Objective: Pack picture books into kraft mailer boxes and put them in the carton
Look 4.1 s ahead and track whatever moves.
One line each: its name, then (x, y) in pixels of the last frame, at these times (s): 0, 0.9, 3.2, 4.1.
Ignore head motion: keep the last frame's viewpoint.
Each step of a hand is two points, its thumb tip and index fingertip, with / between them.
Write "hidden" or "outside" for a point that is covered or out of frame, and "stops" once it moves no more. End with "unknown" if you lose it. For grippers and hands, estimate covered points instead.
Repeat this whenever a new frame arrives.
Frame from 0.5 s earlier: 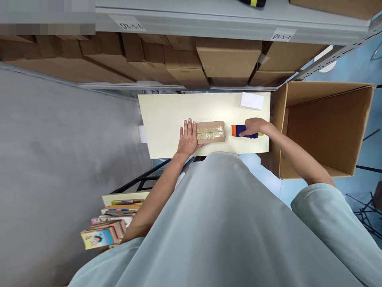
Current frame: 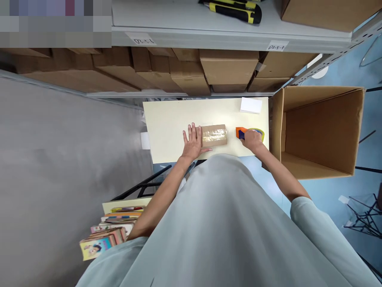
orange and blue tape dispenser: (249, 134) outside outside outside
left hand: (216, 147)/(201, 126) (177, 74)/outside (199, 132)/(188, 126) (194, 132)/(195, 131)
right hand: (243, 139)/(246, 137) (135, 17)/outside unknown

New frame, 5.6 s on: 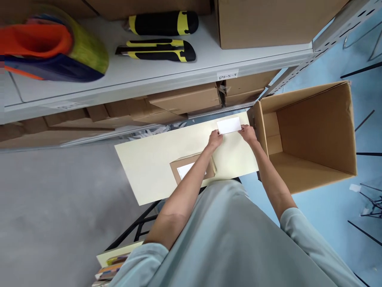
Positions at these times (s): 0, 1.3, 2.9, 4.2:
white shipping label: (229, 125) (227, 125) (207, 133) outside
right hand: (239, 132)/(239, 132) (239, 126)/(238, 129) (221, 129)/(219, 121) (144, 223)/(170, 208)

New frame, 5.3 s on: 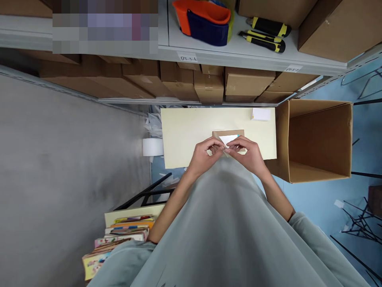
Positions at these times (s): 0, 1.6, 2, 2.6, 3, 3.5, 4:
white shipping label: (227, 147) (203, 142) (196, 141) (224, 136) (243, 130) (250, 133) (242, 135)
label backing paper: hidden (102, 128) (95, 107) hidden hidden hidden hidden
left hand: (226, 147)/(223, 150) (95, 131)/(91, 129) (105, 101)/(89, 97) (219, 145)/(219, 145) (240, 140)/(237, 139) (247, 137)/(245, 138) (236, 133)/(231, 137)
right hand: (225, 148)/(226, 147) (209, 142)/(212, 146) (203, 142)/(207, 146) (231, 136)/(232, 141) (250, 132)/(249, 138) (258, 129)/(255, 136) (251, 135)/(251, 138)

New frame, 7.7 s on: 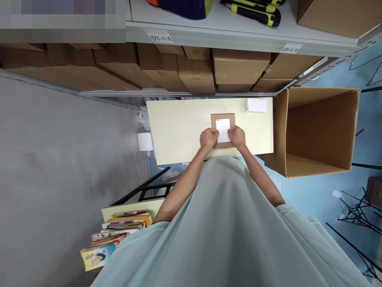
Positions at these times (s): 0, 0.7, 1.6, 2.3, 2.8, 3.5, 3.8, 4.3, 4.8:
small kraft mailer box: (223, 131) (224, 131) (224, 131) (224, 131) (203, 124) stops
orange and blue tape dispenser: (180, 7) (180, 7) (180, 7) (180, 7) (180, 7) (180, 7) outside (180, 12) (215, 133)
white shipping label: (223, 131) (224, 131) (224, 131) (224, 131) (203, 124) stops
left hand: (218, 132)/(218, 135) (221, 156)/(223, 142) (220, 148)/(222, 134) (217, 139)/(213, 132) (206, 138)/(207, 139) (167, 71)/(168, 57) (167, 14)/outside (161, 75)/(163, 57) (189, 129)/(191, 118)
right hand: (229, 130)/(230, 133) (229, 151)/(225, 141) (227, 144)/(224, 132) (230, 134)/(236, 126) (216, 119)/(209, 111) (188, 46)/(187, 25) (172, 1)/outside (172, 35)/(188, 23) (211, 144)/(216, 136)

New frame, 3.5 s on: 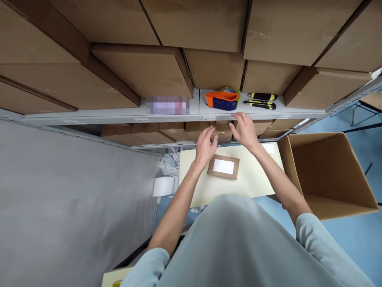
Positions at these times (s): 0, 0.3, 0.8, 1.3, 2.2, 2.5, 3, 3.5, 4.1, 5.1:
orange and blue tape dispenser: (223, 99) (221, 101) (225, 110) (240, 173) (247, 181) (248, 182) (248, 182) (249, 184) (263, 186) (257, 174)
left hand: (216, 136)/(216, 129) (223, 115)/(224, 106) (217, 140)/(217, 131) (227, 171)/(227, 162) (238, 176)/(239, 174) (238, 176)/(238, 178) (237, 177)/(238, 177) (239, 177)/(239, 180) (223, 182)/(222, 184) (223, 177)/(222, 177)
right hand: (231, 125)/(230, 115) (221, 107)/(225, 97) (222, 120)/(228, 113) (239, 183)/(241, 175) (246, 193)/(249, 185) (247, 193)/(249, 185) (247, 193)/(250, 185) (249, 195)/(251, 187) (263, 195)/(264, 189) (256, 180)/(257, 178)

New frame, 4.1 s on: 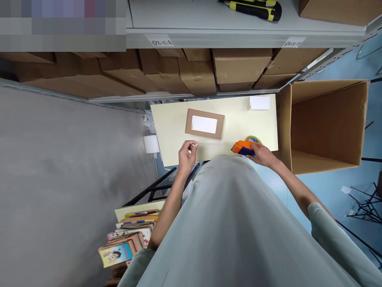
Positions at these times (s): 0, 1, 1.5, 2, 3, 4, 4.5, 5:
small kraft mailer box: (205, 124) (205, 124) (201, 120) (204, 120) (219, 118) (225, 125) (229, 131) (230, 135)
orange and blue tape dispenser: (247, 147) (243, 133) (243, 132) (242, 133) (255, 133) (247, 140) (255, 125) (266, 128)
white shipping label: (204, 124) (204, 124) (200, 120) (202, 120) (219, 115) (225, 122) (231, 129) (233, 133)
left hand: (197, 143)/(197, 145) (204, 136)/(203, 136) (199, 134)/(194, 135) (201, 106)/(187, 121) (228, 122)/(207, 112) (233, 129)/(222, 114) (235, 141)/(231, 123) (233, 147)/(236, 129)
right hand: (246, 155)/(247, 149) (241, 140)/(243, 137) (241, 139)/(242, 136) (241, 139)/(241, 138) (259, 137)/(255, 135) (252, 143)/(247, 142) (258, 128)/(254, 125) (269, 133)/(266, 130)

